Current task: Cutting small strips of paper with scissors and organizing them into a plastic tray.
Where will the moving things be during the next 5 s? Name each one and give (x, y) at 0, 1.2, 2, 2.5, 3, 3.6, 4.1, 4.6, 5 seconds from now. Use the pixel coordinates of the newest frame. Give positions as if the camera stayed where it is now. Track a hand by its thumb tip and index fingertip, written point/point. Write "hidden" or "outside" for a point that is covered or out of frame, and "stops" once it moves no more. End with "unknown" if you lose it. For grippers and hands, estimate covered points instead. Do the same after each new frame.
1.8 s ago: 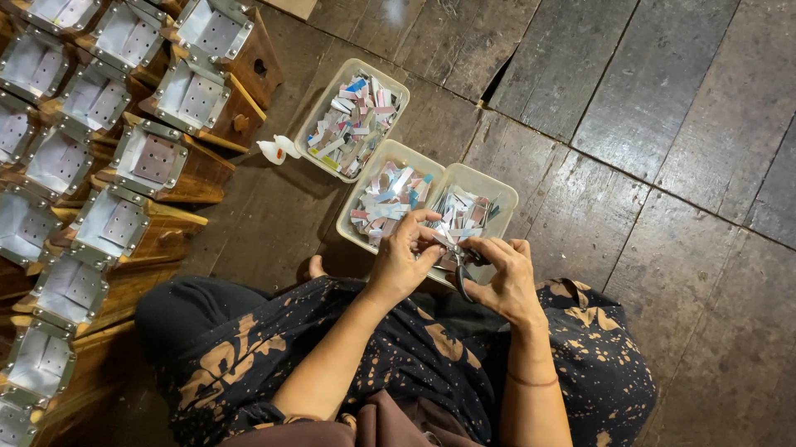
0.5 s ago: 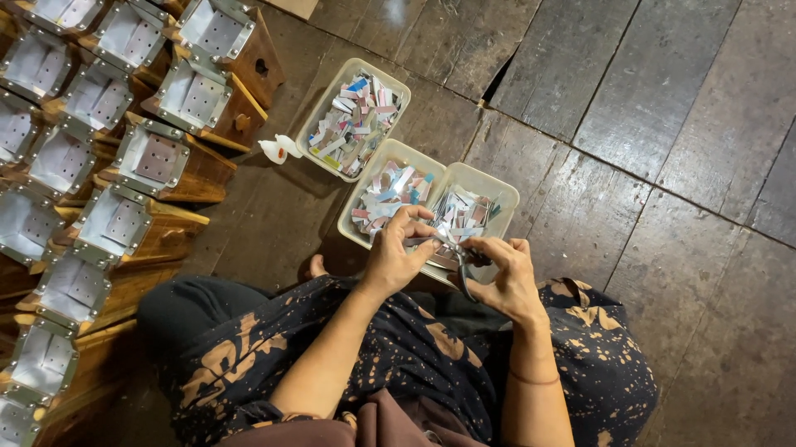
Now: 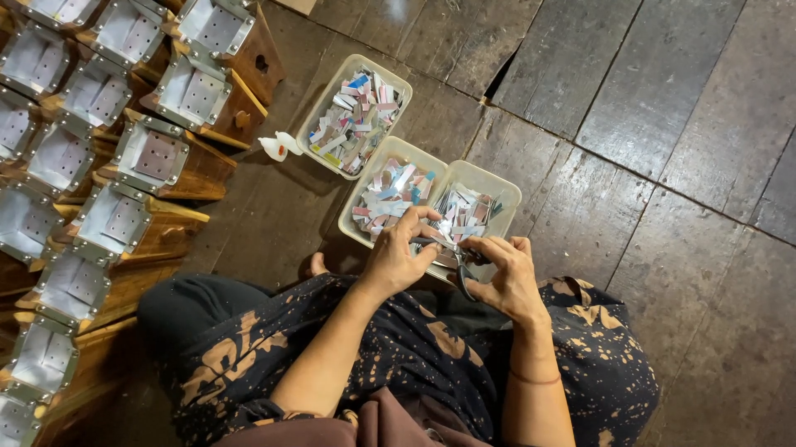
black-handled scissors: (459, 256) (509, 231) (488, 240) (465, 247) (464, 248) (464, 248) (474, 245) (459, 255) (458, 255)
small paper strip: hidden hidden (450, 231) (452, 236) (449, 237) (449, 239) (442, 238) (427, 241) (426, 241)
left hand: (435, 253)/(437, 221) (427, 219)/(435, 203) (449, 245)/(455, 212) (450, 239)/(453, 228) (448, 240)/(452, 232) (450, 240)/(453, 232) (447, 241)/(451, 227) (432, 245)/(438, 214) (431, 248)/(437, 221)
right hand: (464, 283)/(462, 248) (483, 242)/(507, 220) (468, 252)/(488, 228) (457, 272)/(468, 240) (455, 271)/(468, 241) (458, 273)/(468, 242) (463, 267)/(477, 239) (453, 279)/(462, 248) (461, 283)/(460, 248)

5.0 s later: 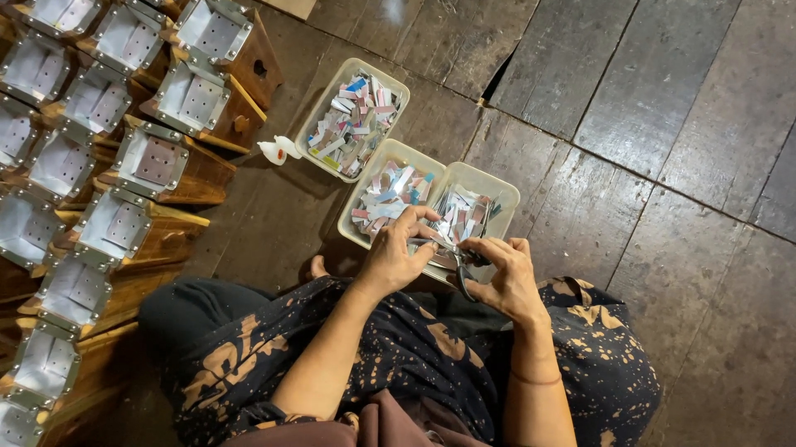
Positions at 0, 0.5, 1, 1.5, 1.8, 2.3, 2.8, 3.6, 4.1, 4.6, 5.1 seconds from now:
black-handled scissors: (458, 256) (461, 257) (471, 253) (474, 252) (464, 254) (460, 254) (461, 254) (457, 259) (455, 258) (457, 259) (500, 235)
small paper strip: (425, 242) (425, 241) (438, 230) (437, 230) (442, 234) (442, 239) (441, 240) (422, 243) (422, 242) (422, 243) hidden
left hand: (431, 250)/(436, 222) (436, 248)/(439, 224) (433, 226)/(426, 218) (431, 221)/(426, 211) (445, 239)/(441, 217) (446, 249)/(439, 221) (447, 248)/(437, 223) (433, 248)/(431, 218) (430, 252)/(433, 221) (431, 251)/(434, 221) (401, 213)/(404, 198)
right hand: (461, 283)/(460, 249) (458, 285)/(465, 255) (453, 278)/(465, 252) (462, 270)/(474, 248) (454, 272)/(464, 246) (466, 280)/(463, 246) (460, 281)/(461, 248) (462, 285)/(460, 251) (463, 285)/(459, 251) (459, 284)/(458, 252) (478, 248)/(498, 227)

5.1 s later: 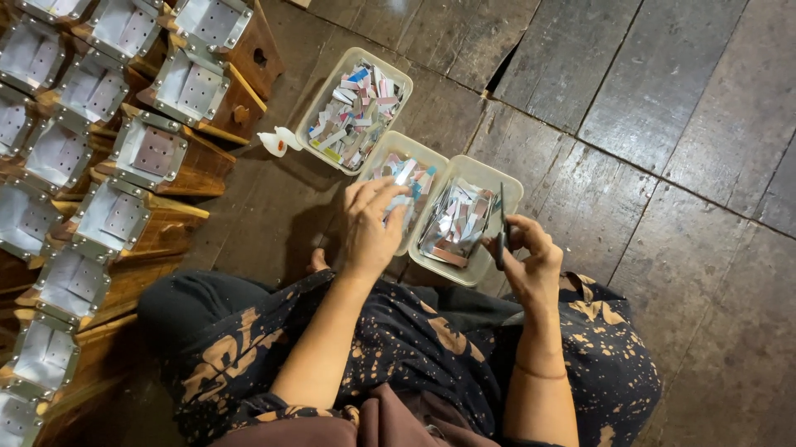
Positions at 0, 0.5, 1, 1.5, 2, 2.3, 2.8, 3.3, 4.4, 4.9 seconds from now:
black-handled scissors: (502, 228) (495, 228) (475, 241) (472, 242) (468, 246) (466, 244) (465, 244) (469, 243) (460, 249) (460, 250)
long pale paper strip: hidden hidden (447, 227) (454, 228) (449, 231) (450, 232) (449, 234) (450, 232) (433, 233) (432, 233)
left hand: (402, 206)/(405, 191) (458, 232)/(460, 227) (451, 232)/(452, 223) (452, 227)/(454, 224) (447, 229)/(451, 226) (449, 233)/(451, 230) (454, 233)/(451, 234) (459, 236)/(459, 233) (435, 238)/(440, 211) (435, 240)/(439, 214)
right hand: (480, 241)/(500, 220) (476, 243)/(497, 221) (462, 259)/(475, 233) (463, 266)/(473, 235) (461, 271)/(471, 237) (461, 271)/(470, 239) (466, 270)/(469, 238) (464, 266)/(474, 240) (461, 275)/(463, 242) (460, 276)/(462, 244)

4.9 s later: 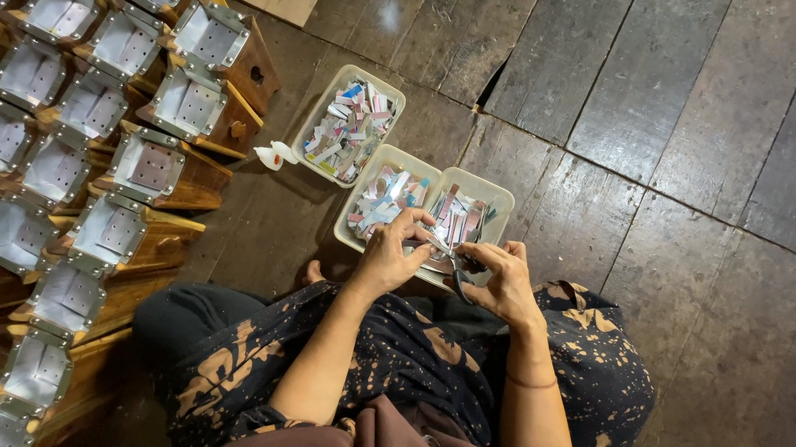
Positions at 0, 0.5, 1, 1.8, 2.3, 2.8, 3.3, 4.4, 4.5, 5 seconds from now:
black-handled scissors: (454, 260) (456, 259) (468, 256) (456, 257) (456, 257) (467, 251) (453, 260) (451, 261) (451, 261) (483, 249)
long pale paper strip: (425, 243) (426, 241) (438, 236) (438, 242) (436, 244) (436, 245) (425, 246) (425, 248) (424, 248) (385, 235)
left hand: (429, 250)/(432, 224) (435, 249)/(435, 226) (428, 227)/(423, 221) (443, 250)/(434, 223) (440, 251)/(431, 225) (444, 247)/(431, 222) (433, 250)/(429, 221) (429, 256)/(432, 228) (429, 254)/(431, 226) (400, 222)/(403, 212)
right hand: (455, 286)/(456, 253) (450, 289)/(459, 254) (455, 275)/(467, 251) (453, 280)/(458, 249) (458, 282)/(460, 250) (458, 270)/(467, 245) (457, 284)/(457, 253) (454, 289)/(454, 255) (453, 290)/(453, 256) (465, 260)/(479, 237)

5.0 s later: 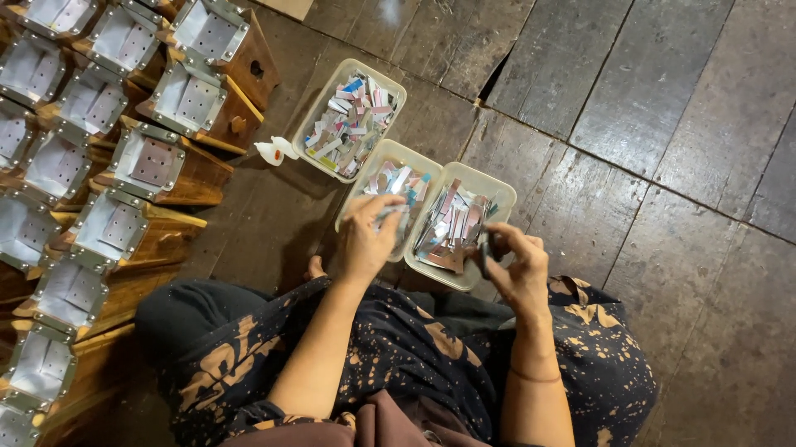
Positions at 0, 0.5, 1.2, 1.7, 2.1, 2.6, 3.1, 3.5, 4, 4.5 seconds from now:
black-handled scissors: (484, 243) (498, 231) (487, 233) (486, 235) (485, 235) (482, 238) (463, 248) stops
long pale paper strip: (384, 229) (347, 217) stops
left hand: (399, 217)/(402, 207) (452, 231)/(461, 213) (452, 238)/(456, 221) (453, 237)/(450, 226) stops
right hand: (465, 255)/(479, 231) (477, 244)/(500, 225) (467, 248)/(489, 227) (467, 249)/(489, 226) (467, 249)/(488, 226) (470, 252)/(488, 228) (456, 270)/(466, 239) stops

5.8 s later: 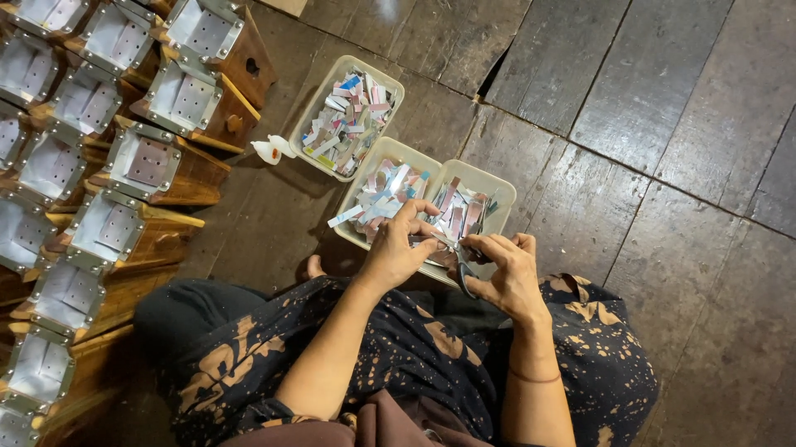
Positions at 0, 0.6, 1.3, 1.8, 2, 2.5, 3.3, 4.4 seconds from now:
left hand: (435, 244)/(435, 215) (433, 226)/(423, 217) (437, 226)/(435, 207) (443, 242)/(436, 213) (445, 242)/(435, 216) (445, 242)/(434, 218) (439, 244)/(430, 220) (431, 247)/(432, 218)

